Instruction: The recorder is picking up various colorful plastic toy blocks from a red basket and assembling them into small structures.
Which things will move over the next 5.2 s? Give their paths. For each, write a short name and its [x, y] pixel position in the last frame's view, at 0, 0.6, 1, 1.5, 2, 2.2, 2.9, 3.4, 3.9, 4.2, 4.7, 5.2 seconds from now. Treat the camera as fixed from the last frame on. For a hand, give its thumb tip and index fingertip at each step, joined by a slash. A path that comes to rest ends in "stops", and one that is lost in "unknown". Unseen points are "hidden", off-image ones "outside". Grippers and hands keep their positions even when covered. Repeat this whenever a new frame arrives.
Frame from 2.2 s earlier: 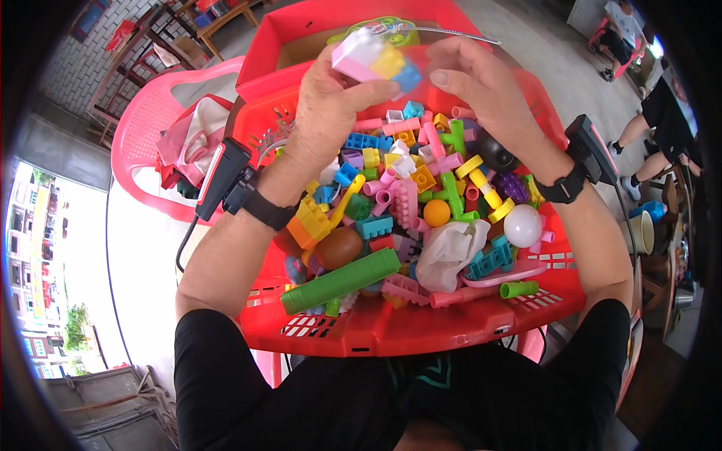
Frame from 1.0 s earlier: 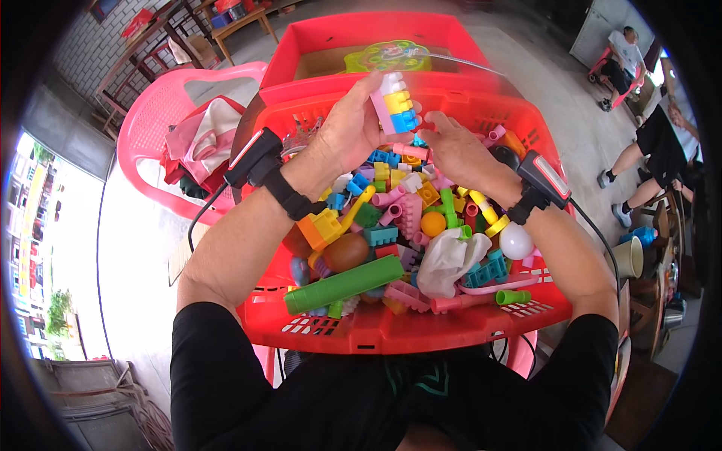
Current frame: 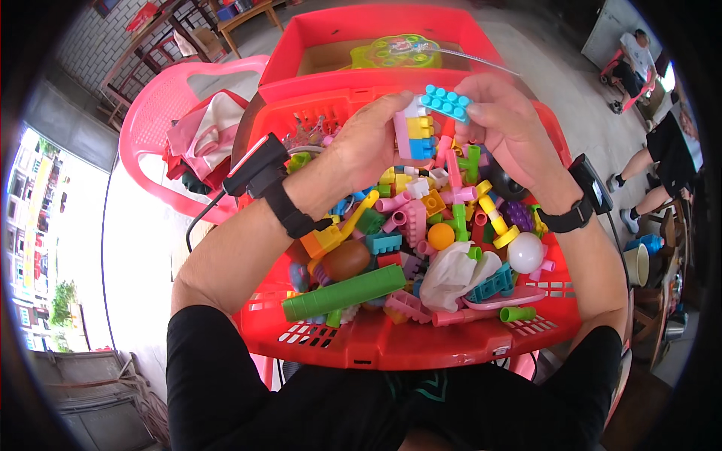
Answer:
multicolored block stack with pink base: [414, 130] [415, 118] [418, 124] [427, 136] [435, 141] [430, 125] [415, 105] [405, 102] [396, 101] [409, 115] [418, 128] [423, 135]
long turquoise block: [446, 103] [446, 112] [446, 116] [452, 127] [457, 134] [454, 118] [422, 81] [394, 80] [386, 80] [403, 94] [418, 108] [425, 116]
small white block: [417, 187] [417, 187] [417, 187] [417, 187] [417, 187] [417, 187] hidden hidden [421, 179] [461, 102] [454, 121] [455, 135]
left hand: [404, 90]/[430, 106] [420, 104]/[425, 95] [429, 118]/[430, 106] [438, 138]/[429, 126] [441, 150]/[423, 130] [440, 130]/[434, 115] [406, 97]/[410, 83] [398, 101]/[402, 80] [406, 97]/[402, 82] [423, 118]/[410, 90] [437, 137]/[423, 103] [442, 147]/[421, 115]
right hand: [474, 108]/[459, 90] [458, 122]/[454, 115] [454, 129]/[446, 111] [453, 141]/[455, 128] [455, 148]/[460, 135] [454, 134]/[459, 122] [429, 198]/[412, 191] [437, 193]/[427, 181] [431, 185]/[426, 167] [468, 117]/[457, 106] [458, 126]/[455, 117] [449, 150]/[450, 137]

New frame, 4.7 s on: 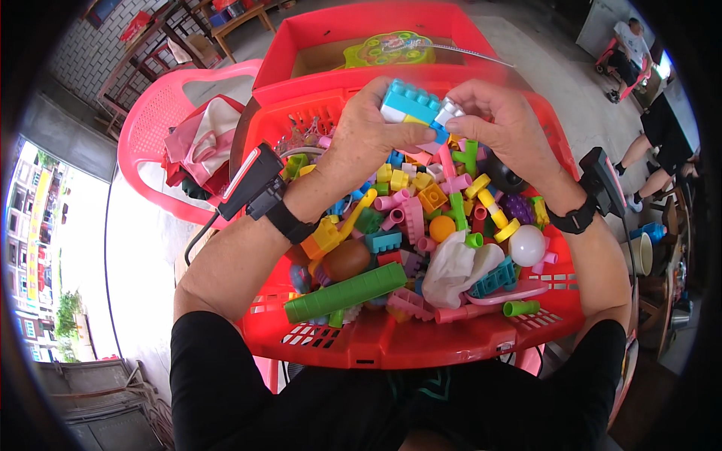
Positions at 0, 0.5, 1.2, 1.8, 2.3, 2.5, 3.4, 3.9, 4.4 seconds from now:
multicolored block stack with pink base: [413, 123] [418, 130] [412, 115] [417, 113] [399, 110] [403, 112] [428, 136] stops
long turquoise block: [412, 103] [418, 110] [421, 103] [425, 86] [406, 88] [416, 96] [434, 116] [436, 123] [436, 130]
small white block: [448, 114] [449, 129] [445, 120] [441, 113] [425, 119] [427, 130] [455, 142] [450, 151] hidden
small yellow block: [384, 174] [384, 174] [384, 174] [384, 174] [384, 174] [397, 173] [456, 97] [451, 108] [452, 119]
left hand: [432, 131]/[417, 98] [437, 141]/[415, 110] [435, 133]/[416, 97] [419, 100]/[413, 80] [394, 95]/[392, 75] [401, 100]/[405, 76] [430, 126]/[432, 105] [440, 140]/[432, 116] [434, 153]/[430, 89]
right hand: [452, 119]/[449, 110] [444, 143]/[446, 130] [436, 134]/[436, 120] [439, 122]/[437, 111] [416, 192]/[394, 182] [424, 189]/[401, 181] [466, 105]/[463, 91] [459, 121]/[451, 94] [457, 133]/[456, 108]

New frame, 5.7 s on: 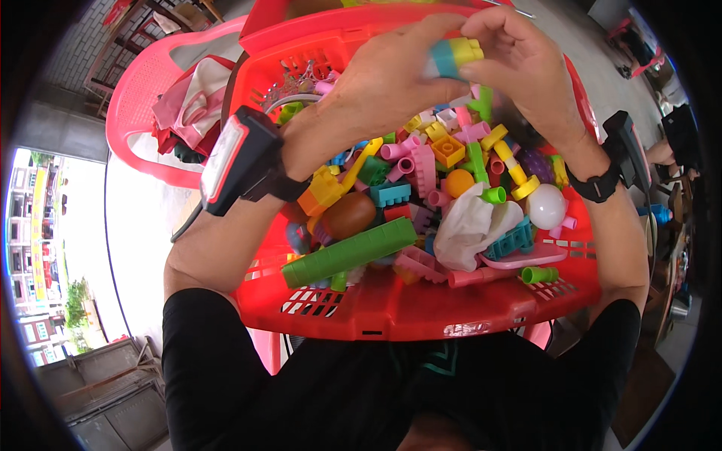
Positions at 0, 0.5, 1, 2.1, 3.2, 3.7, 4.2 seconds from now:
multicolored block stack with pink base: [438, 64] [450, 68] [451, 62] [441, 109] [433, 99] [433, 86] [433, 85]
long turquoise block: [446, 60] [464, 57] [463, 53] [455, 98] [443, 87] [439, 71] [439, 71]
small white block: hidden [477, 86] [480, 81] [467, 118] [459, 110] [463, 92] [466, 93]
small yellow block: [466, 52] [477, 41] [475, 36] hidden [440, 63] [436, 43] [435, 40]
small blue block: hidden hidden [407, 104] [457, 58] [459, 60] stops
left hand: [464, 93]/[460, 33] [402, 80]/[400, 71] [394, 115]/[410, 94] [450, 73]/[459, 35] [436, 72]/[435, 36] [422, 47]/[419, 13] [415, 54]/[417, 13]
right hand: [475, 65]/[466, 38] [479, 55]/[472, 25] [474, 48]/[473, 18] [457, 70]/[449, 47] [466, 59]/[454, 39] [474, 43]/[455, 42] [468, 52]/[461, 50]

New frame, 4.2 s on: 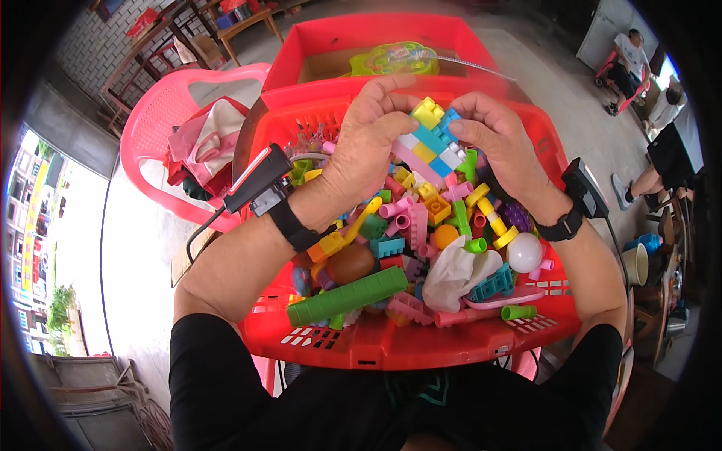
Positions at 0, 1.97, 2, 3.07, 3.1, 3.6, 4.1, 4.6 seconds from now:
multicolored block stack with pink base: [424, 151] [456, 137] [456, 138] [451, 144] [451, 145] [448, 148] [444, 143] [404, 112]
long turquoise block: [430, 139] [444, 121] [444, 123] [439, 127] [439, 127] [437, 131] [433, 131] [398, 102]
small white block: [451, 158] [485, 122] [485, 123] [482, 131] [482, 130] [478, 134] [466, 132] [426, 99]
small yellow block: [428, 113] [433, 99] [433, 100] [426, 104] [426, 104] [426, 109] [424, 113] [381, 87]
small blue block: [449, 125] [458, 96] [458, 97] [455, 105] [455, 105] [452, 111] [444, 114] [404, 87]
left hand: [411, 124]/[414, 85] [437, 154]/[451, 54] [439, 156]/[454, 59] [439, 158]/[448, 81] [438, 159]/[449, 82] [434, 163]/[446, 92] [428, 173]/[438, 104] [404, 106]/[400, 74]
right hand: [454, 122]/[449, 119] [456, 155]/[463, 70] [454, 156]/[462, 71] [465, 162]/[462, 83] [465, 162]/[462, 84] [462, 164]/[464, 97] [454, 160]/[452, 105] [460, 137]/[449, 91]

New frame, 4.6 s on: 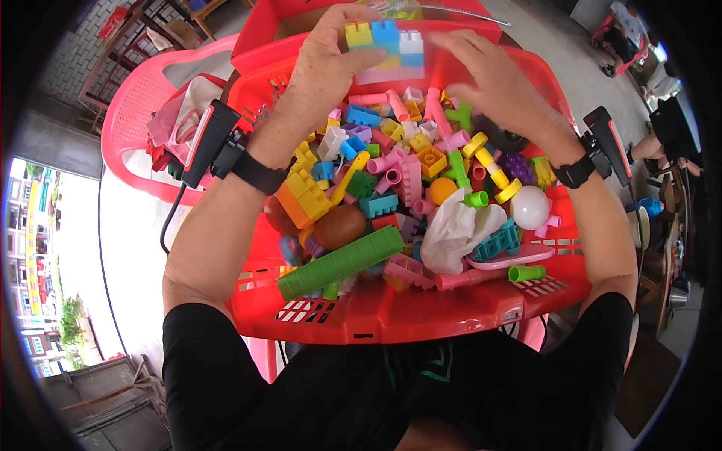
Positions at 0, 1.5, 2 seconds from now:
long turquoise block: [379, 50] [381, 63] [391, 60]
left hand: [386, 53]/[379, 20] [381, 63]/[370, 34] [389, 61]/[385, 43]
right hand: [452, 84]/[436, 35] [428, 134]/[423, 125] [458, 68]/[455, 48]

